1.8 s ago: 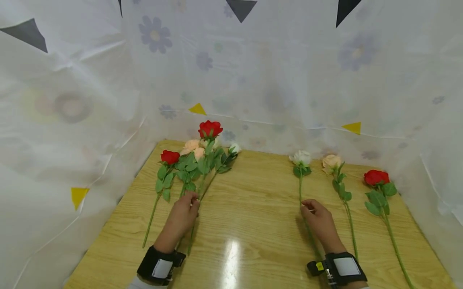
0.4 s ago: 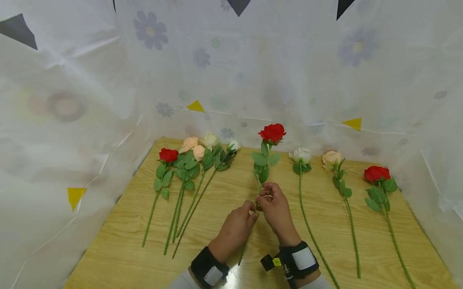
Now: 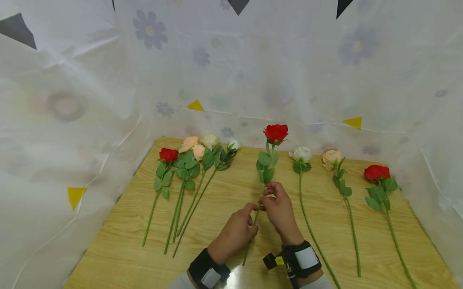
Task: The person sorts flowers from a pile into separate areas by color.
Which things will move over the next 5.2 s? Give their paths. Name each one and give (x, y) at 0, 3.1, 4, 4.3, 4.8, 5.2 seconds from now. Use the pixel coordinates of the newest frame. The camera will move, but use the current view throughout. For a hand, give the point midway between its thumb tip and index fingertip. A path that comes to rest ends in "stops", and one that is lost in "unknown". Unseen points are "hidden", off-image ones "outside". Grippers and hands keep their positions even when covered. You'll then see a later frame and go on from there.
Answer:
large red rose: (264, 183) (412, 226) stops
red rose: (160, 187) (160, 188) (176, 163) (202, 153) (247, 146) (264, 146)
left hand: (260, 219) (150, 217) (173, 190) (199, 182) (241, 180) (258, 182)
right hand: (265, 191) (425, 223) (405, 211) (375, 198) (309, 177) (275, 171)

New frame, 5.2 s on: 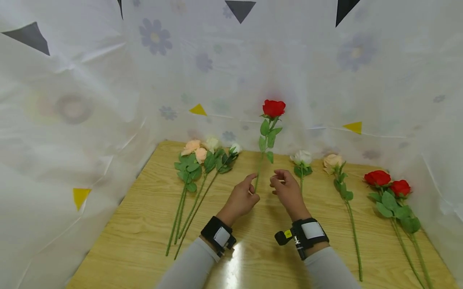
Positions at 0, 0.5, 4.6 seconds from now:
red rose: (265, 149) (272, 155) (385, 214)
left hand: (259, 184) (267, 191) (194, 205)
right hand: (275, 174) (270, 172) (408, 239)

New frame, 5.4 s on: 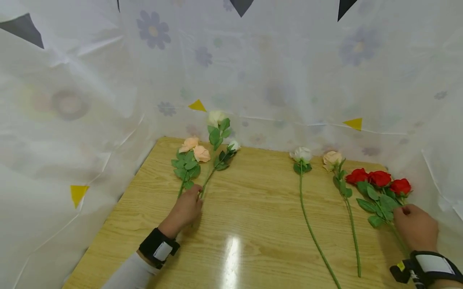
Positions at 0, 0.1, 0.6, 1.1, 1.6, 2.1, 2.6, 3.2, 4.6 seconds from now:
cream-white rose: (212, 163) (215, 160) (239, 147) (264, 147) (277, 158) (287, 168) (303, 193) (301, 195) (317, 195)
left hand: (205, 195) (209, 193) (235, 187) (256, 193) (267, 204) (270, 208) (242, 191) (224, 187) (189, 221)
right hand: (404, 214) (396, 208) (343, 176) (293, 167) (274, 172) (284, 177) (304, 196) (307, 203) (309, 196)

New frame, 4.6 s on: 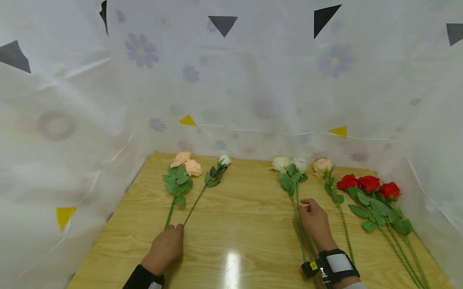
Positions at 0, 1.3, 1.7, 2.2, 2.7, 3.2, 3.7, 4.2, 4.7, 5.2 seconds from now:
white rosebud with dark leaves: (198, 199) (241, 191) (262, 191) (264, 190) (277, 193) (308, 204) (300, 208) stops
full peach rose: (175, 197) (175, 197) (175, 197) (175, 197) (175, 197) (175, 197) (175, 197) (173, 196) (168, 185) (199, 175)
left hand: (181, 236) (236, 239) (253, 244) (259, 247) (244, 233) (177, 211) (167, 229) (163, 227) (167, 214) (198, 208)
right hand: (301, 203) (272, 203) (263, 199) (266, 201) (279, 200) (312, 208) (308, 217) (312, 215) (314, 212) (300, 203)

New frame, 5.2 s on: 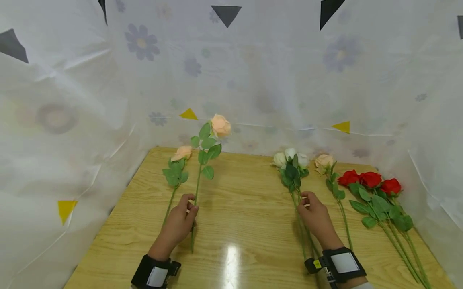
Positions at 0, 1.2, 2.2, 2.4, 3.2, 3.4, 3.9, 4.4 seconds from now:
full peach rose: (200, 170) (258, 184) (326, 184) (340, 191) (334, 206) stops
peach rose with loose petal: (175, 187) (175, 187) (175, 187) (175, 187) (177, 187) (177, 187) (196, 169) (238, 168)
left hand: (199, 203) (254, 224) (192, 205) (179, 208) (164, 226) (165, 225) (185, 216) (226, 220)
right hand: (301, 199) (256, 199) (328, 194) (343, 199) (342, 214) (341, 213) (337, 209) (294, 200)

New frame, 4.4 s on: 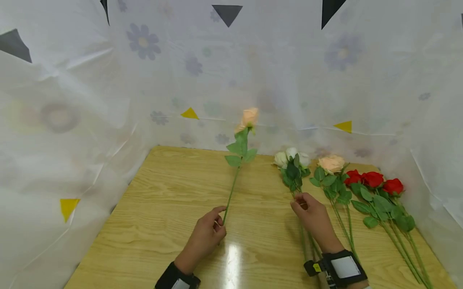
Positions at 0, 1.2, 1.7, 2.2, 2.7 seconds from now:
peach rose with loose petal: (238, 168) (271, 174) (293, 179) (334, 191) hidden
left hand: (226, 219) (262, 226) (233, 215) (200, 211) unknown
right hand: (295, 200) (269, 195) (293, 195) (339, 201) unknown

